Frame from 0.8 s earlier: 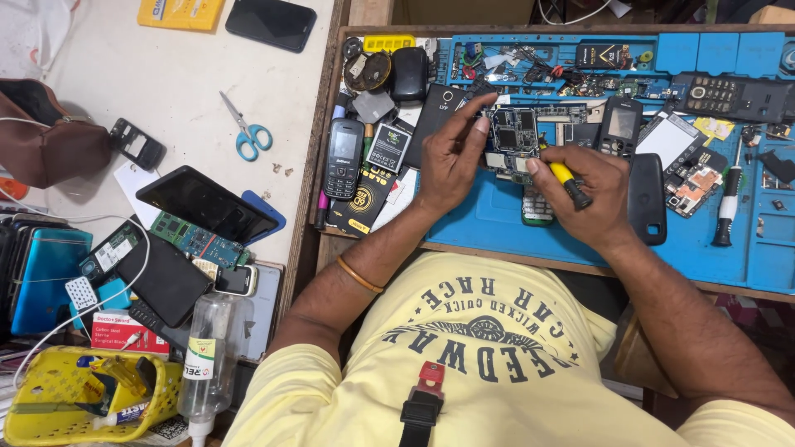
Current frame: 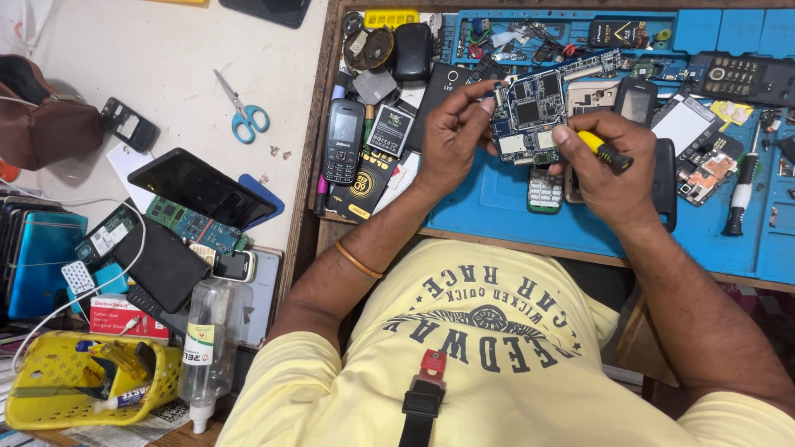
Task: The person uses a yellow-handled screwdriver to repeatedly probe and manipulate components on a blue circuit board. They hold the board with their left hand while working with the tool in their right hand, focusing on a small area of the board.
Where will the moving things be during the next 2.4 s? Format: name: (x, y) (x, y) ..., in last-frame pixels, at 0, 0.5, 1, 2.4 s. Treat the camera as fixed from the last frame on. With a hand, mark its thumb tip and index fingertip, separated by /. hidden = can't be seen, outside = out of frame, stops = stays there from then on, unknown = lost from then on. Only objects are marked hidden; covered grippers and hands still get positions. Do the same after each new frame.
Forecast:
blue circuit board: (532, 112) (533, 112) (535, 106) (524, 96)
yellow-handled screwdriver: (594, 144) (596, 140) (597, 139) (551, 175)
left hand: (488, 105)/(499, 84) (492, 105)/(496, 95) (511, 125)/(512, 92) (514, 127)/(512, 96)
right hand: (560, 132)/(557, 134) (559, 129)/(559, 134) (561, 128)/(558, 131) (534, 161)/(531, 138)

